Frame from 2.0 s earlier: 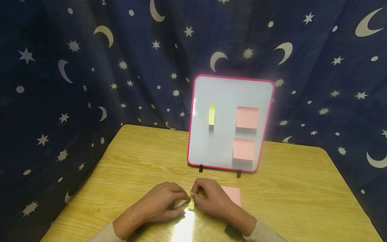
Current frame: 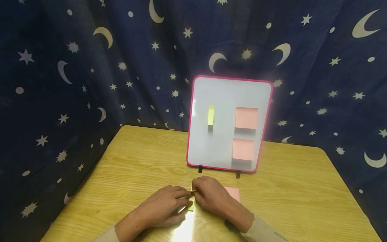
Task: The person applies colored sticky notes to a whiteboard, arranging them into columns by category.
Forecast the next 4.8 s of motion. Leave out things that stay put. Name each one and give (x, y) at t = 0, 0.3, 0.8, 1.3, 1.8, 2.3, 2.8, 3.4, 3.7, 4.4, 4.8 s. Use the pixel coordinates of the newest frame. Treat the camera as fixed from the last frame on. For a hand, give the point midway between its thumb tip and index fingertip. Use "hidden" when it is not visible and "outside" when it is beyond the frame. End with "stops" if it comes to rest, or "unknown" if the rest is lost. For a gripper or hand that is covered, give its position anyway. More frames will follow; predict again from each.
narrow yellow sticky note: (193, 190) (194, 188) (195, 187) (195, 185) (196, 183) (198, 174) (200, 166) (204, 159) (206, 156) (209, 149) (210, 147)
right hand: (197, 195) (197, 194) (197, 192) (197, 189) (199, 186) (201, 177) (204, 171) (210, 164) (210, 159) (214, 152) (213, 149)

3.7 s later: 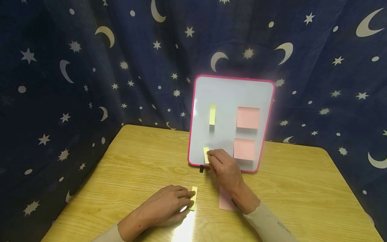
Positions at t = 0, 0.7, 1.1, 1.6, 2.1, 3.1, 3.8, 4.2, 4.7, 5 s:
narrow yellow sticky note: (207, 155) (210, 149) (211, 147) stops
right hand: (212, 159) (215, 152) (214, 149) (214, 146) (213, 145) (212, 148) (208, 152) (208, 154) (211, 155) (212, 156)

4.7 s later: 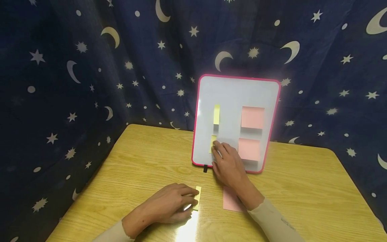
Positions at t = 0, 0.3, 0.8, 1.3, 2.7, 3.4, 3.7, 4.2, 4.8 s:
left hand: (195, 209) (197, 205) (199, 186) (204, 169) (214, 151) (213, 151) stops

